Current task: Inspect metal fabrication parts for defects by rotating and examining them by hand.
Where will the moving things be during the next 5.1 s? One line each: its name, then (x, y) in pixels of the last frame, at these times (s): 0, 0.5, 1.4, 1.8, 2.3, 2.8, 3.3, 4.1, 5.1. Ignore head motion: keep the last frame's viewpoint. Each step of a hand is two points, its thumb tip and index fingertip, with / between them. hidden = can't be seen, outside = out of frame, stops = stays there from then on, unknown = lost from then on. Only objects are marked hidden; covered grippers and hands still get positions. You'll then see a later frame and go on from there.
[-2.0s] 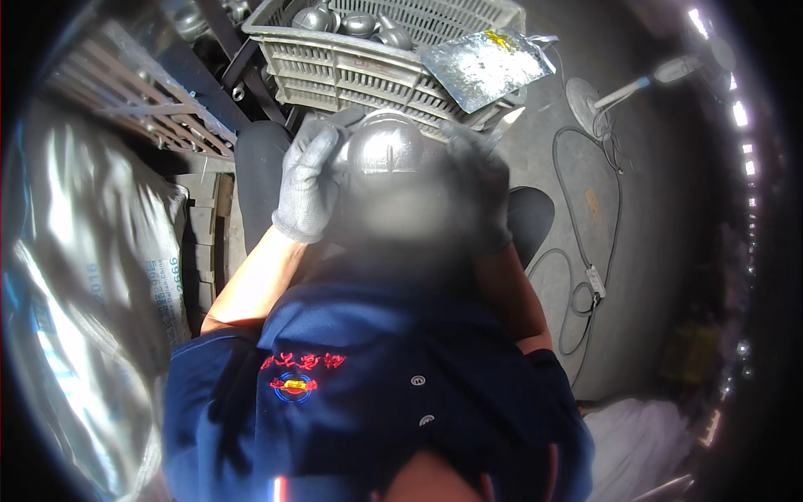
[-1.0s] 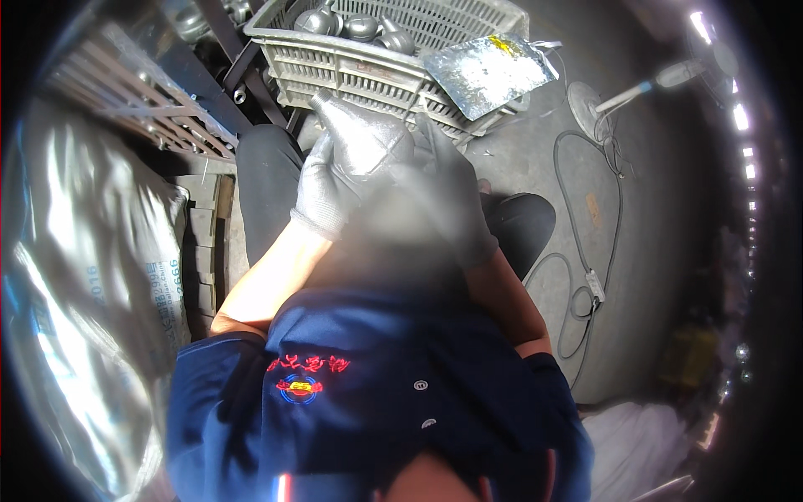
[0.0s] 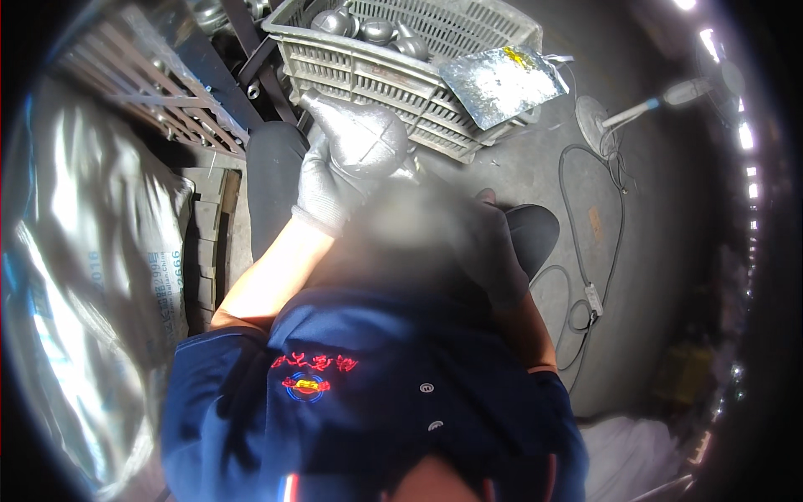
silver cast metal housing: (365, 136) (363, 136) (364, 136) (364, 137) (363, 135) (362, 135) (363, 138) (413, 190) (425, 163)
thin metal scraper tool: (427, 186) (423, 188) (413, 182) (413, 187) (418, 189) (415, 190) (418, 194) (448, 109) (487, 121)
left hand: (323, 127)/(362, 112) (320, 130)/(354, 116) (319, 131)/(353, 113) (324, 132)/(354, 116) (323, 128)/(354, 112) (321, 128)/(350, 114) (328, 130)/(353, 116) (387, 163)/(413, 163) (411, 189)/(399, 137)
right hand: (441, 219)/(432, 179) (450, 223)/(435, 182) (428, 212)/(414, 181) (433, 219)/(418, 185) (437, 215)/(420, 182) (438, 210)/(422, 180) (440, 213)/(425, 182) (426, 139)/(410, 130) (462, 118)/(454, 112)

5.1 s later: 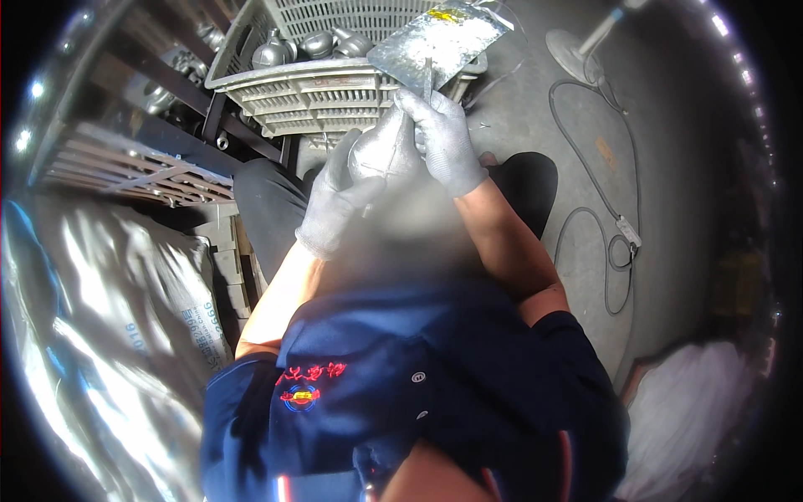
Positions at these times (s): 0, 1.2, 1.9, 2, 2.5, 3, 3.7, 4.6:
silver cast metal housing: (385, 151) (385, 157) (387, 157) (391, 156) (385, 154) (369, 164) (274, 95) hidden
thin metal scraper tool: (428, 88) (430, 95) (435, 100) (440, 97) (451, 100) (442, 116) hidden (409, 205)
left hand: (378, 180)/(357, 135) (373, 195)/(360, 142) (374, 183)/(366, 141) (374, 194)/(366, 144) (351, 197)/(334, 162) (322, 186)/(308, 153) (232, 67)/(224, 41) outside
right hand: (402, 95)/(393, 93) (401, 104)/(391, 98) (410, 100)/(401, 101) (418, 100)/(406, 102) (429, 103)/(411, 104) (422, 129)/(406, 138) (413, 183)/(395, 178) (412, 220)/(403, 213)

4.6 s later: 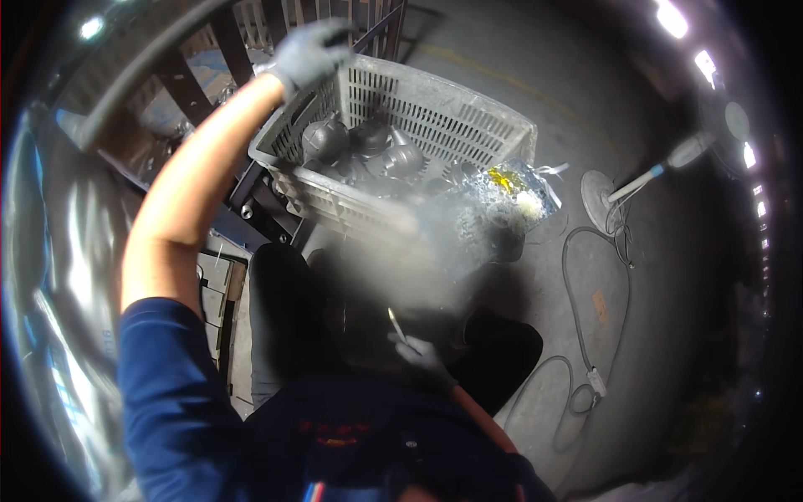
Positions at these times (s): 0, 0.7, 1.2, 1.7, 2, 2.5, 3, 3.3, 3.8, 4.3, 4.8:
silver cast metal housing: (326, 139) (327, 136) (336, 248) (362, 337) (359, 342) (342, 326) (346, 322) (346, 319) (348, 324) (357, 339) (361, 337)
thin metal scraper tool: (400, 333) (399, 331) (413, 325) (441, 313) (439, 300) (404, 332) (401, 327) (401, 328) (399, 331) (446, 311) (431, 307)
left hand: (348, 51)/(345, 23) (336, 116)/(338, 105) (350, 194)/(360, 159) (366, 298)/(365, 241) (344, 351)/(378, 300) (348, 342)/(353, 275) (351, 340)/(344, 272) (351, 340)/(343, 272) (354, 342)/(338, 275) (358, 360)/(360, 287) (361, 364)/(360, 286)
right hand: (398, 348)/(392, 337) (397, 355)/(391, 340) (417, 297)/(422, 274) (400, 350)/(390, 333) (403, 341)/(390, 322) (421, 362)/(414, 336) (416, 357)/(403, 336) (418, 357)/(403, 336) (421, 358)/(404, 340) (404, 343)/(414, 311) (388, 343)/(387, 319)

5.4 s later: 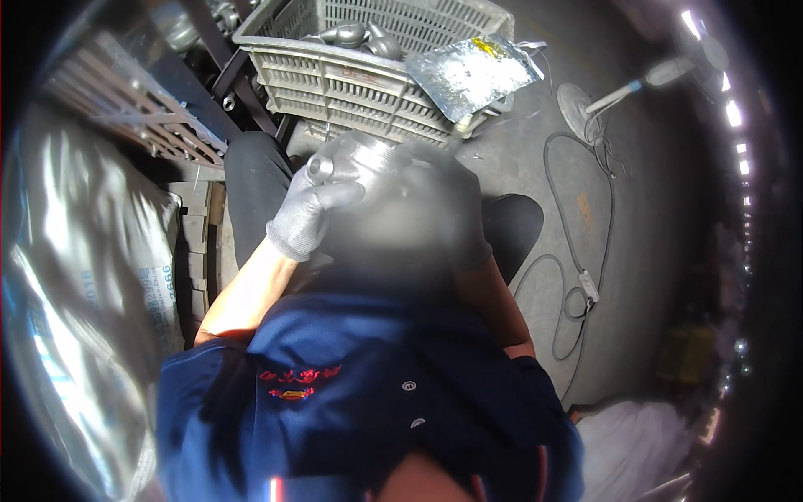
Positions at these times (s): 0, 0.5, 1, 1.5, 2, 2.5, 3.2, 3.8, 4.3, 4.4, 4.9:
silver cast metal housing: (364, 169) (366, 160) (370, 164) (365, 197) (374, 187) (374, 181) (370, 172) (358, 161) (356, 155) stops
thin metal scraper tool: (453, 142) (451, 167) (445, 168) (457, 144) (444, 129) (434, 131) (430, 160) (410, 181) (394, 194) stops
left hand: (356, 189)/(366, 140) (341, 171)/(351, 127) (337, 188)/(359, 117) (350, 184)/(368, 168) (349, 194)/(366, 188) (350, 225)/(372, 203) (354, 205)/(373, 175) (339, 188)/(365, 142) (345, 189)/(363, 132) (344, 186)/(367, 133) (348, 190)/(360, 143)
right hand: (411, 173)/(404, 153) (423, 182)/(405, 181) (420, 183)/(406, 193) (431, 167)/(415, 170) (423, 143)/(408, 153) (402, 159)/(390, 137) (390, 180)/(383, 149) (423, 202)/(414, 162) (408, 209)/(390, 186) stops

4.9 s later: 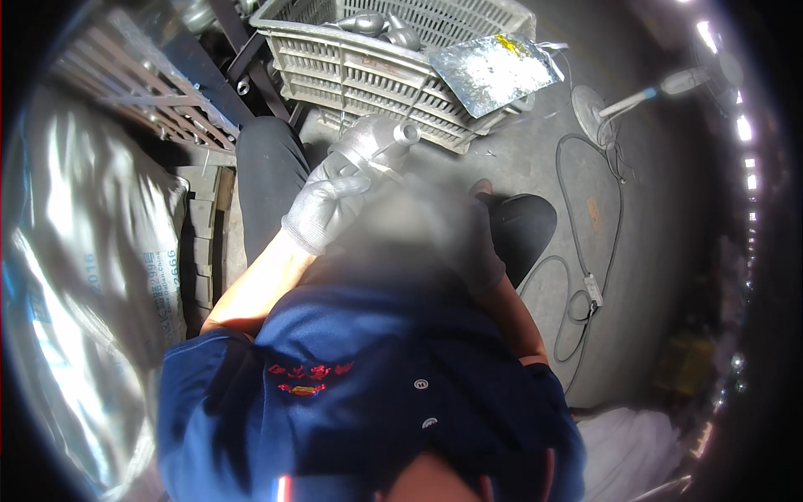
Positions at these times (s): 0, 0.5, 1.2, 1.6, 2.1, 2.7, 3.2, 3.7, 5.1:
silver cast metal housing: (379, 144) (380, 147) (380, 149) (380, 149) (382, 162) (399, 174) (412, 182) (408, 176) (389, 173)
thin metal scraper tool: (410, 190) (407, 201) (410, 192) (412, 187) (439, 172) hidden hidden (508, 166) (475, 156)
left hand: (367, 181)/(379, 133) (365, 188)/(374, 141) (366, 186)/(377, 138) (366, 182)/(384, 133) (365, 168)/(375, 151) (387, 183)/(388, 178) (392, 191)/(399, 144) (356, 167)/(364, 153) (338, 146)/(352, 150)
right hand: (429, 206)/(409, 183) (419, 208)/(402, 192) (429, 206)/(410, 183) (429, 205)/(414, 181) (441, 207)/(439, 176) (406, 198)/(412, 158) (418, 192)/(422, 168) (443, 178)/(446, 158) (446, 168)/(436, 166)

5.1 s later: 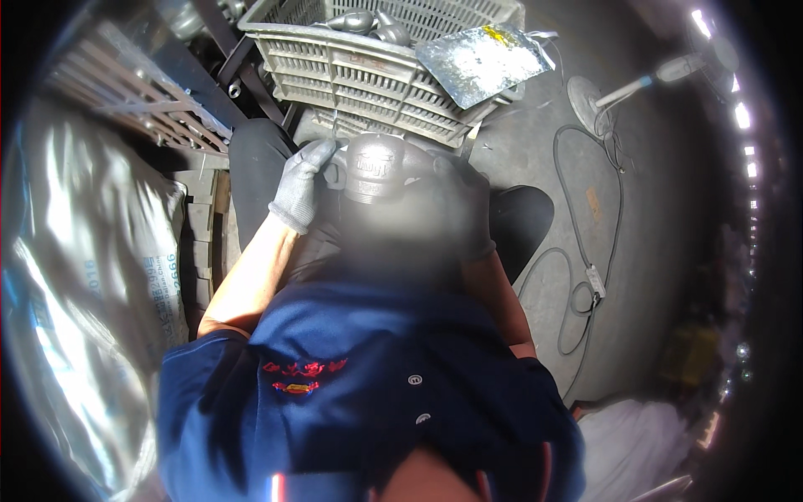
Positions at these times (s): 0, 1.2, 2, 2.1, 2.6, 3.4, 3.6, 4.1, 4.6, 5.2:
silver cast metal housing: hidden hidden hidden hidden hidden hidden hidden hidden (416, 23) (401, 35)
thin metal scraper tool: (467, 148) (394, 203) (389, 204) (389, 204) (386, 204) hidden hidden hidden hidden hidden
right hand: (438, 161)/(427, 160) (404, 216)/(391, 202) (398, 219)/(387, 206) (398, 219)/(387, 206) (393, 220)/(383, 210) (376, 238)/(368, 228) (366, 234)/(361, 223) (374, 227)/(367, 216) (369, 229)/(362, 215) (415, 181)/(407, 173)

